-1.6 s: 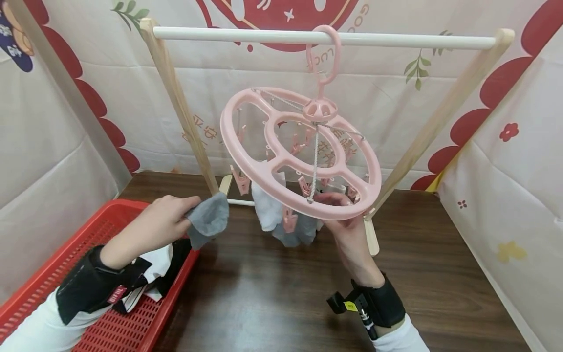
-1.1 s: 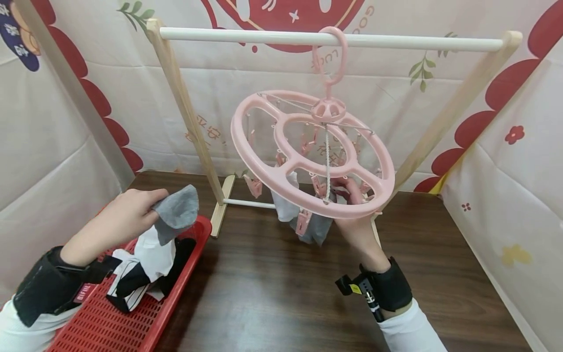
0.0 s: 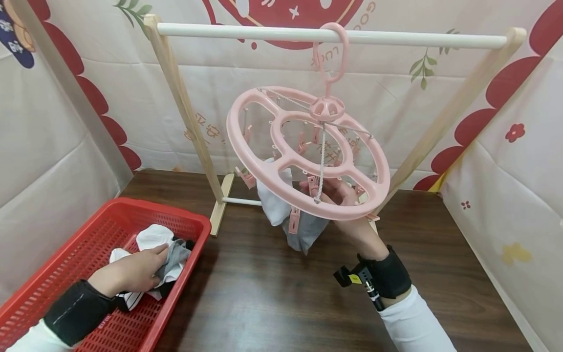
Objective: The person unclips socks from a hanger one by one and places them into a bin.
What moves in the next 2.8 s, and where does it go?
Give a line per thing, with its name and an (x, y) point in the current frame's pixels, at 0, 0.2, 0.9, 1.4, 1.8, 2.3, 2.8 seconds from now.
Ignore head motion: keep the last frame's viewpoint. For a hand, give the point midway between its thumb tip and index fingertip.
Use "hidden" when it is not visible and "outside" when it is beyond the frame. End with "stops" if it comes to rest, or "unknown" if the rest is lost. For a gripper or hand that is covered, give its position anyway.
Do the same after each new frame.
gray sock: (305, 232) (305, 232) (305, 232) (305, 232) (293, 238) (269, 244) (251, 226)
left hand: (175, 265) (174, 263) (221, 221) (274, 221) (305, 222) (288, 229) (261, 218)

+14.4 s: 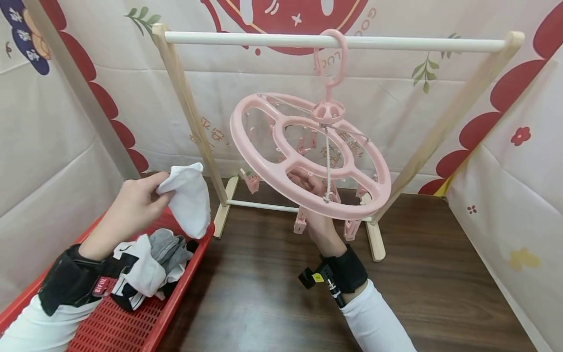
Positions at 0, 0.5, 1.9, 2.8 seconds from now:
white sock: (189, 198) (167, 200) (147, 267) (147, 267)
left hand: (182, 191) (157, 193) (205, 210) unknown
right hand: (302, 174) (302, 192) (319, 219) unknown

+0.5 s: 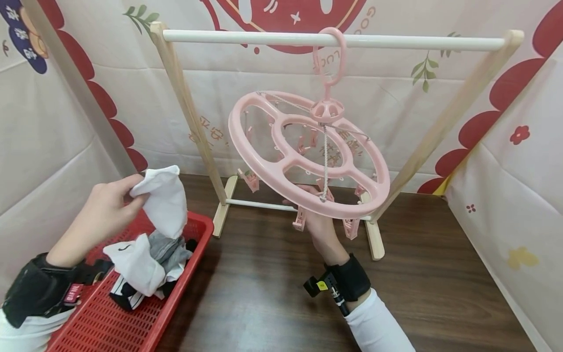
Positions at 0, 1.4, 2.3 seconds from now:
white sock: (165, 199) (146, 266) (146, 266)
left hand: (156, 193) (204, 209) unknown
right hand: (301, 191) (318, 218) unknown

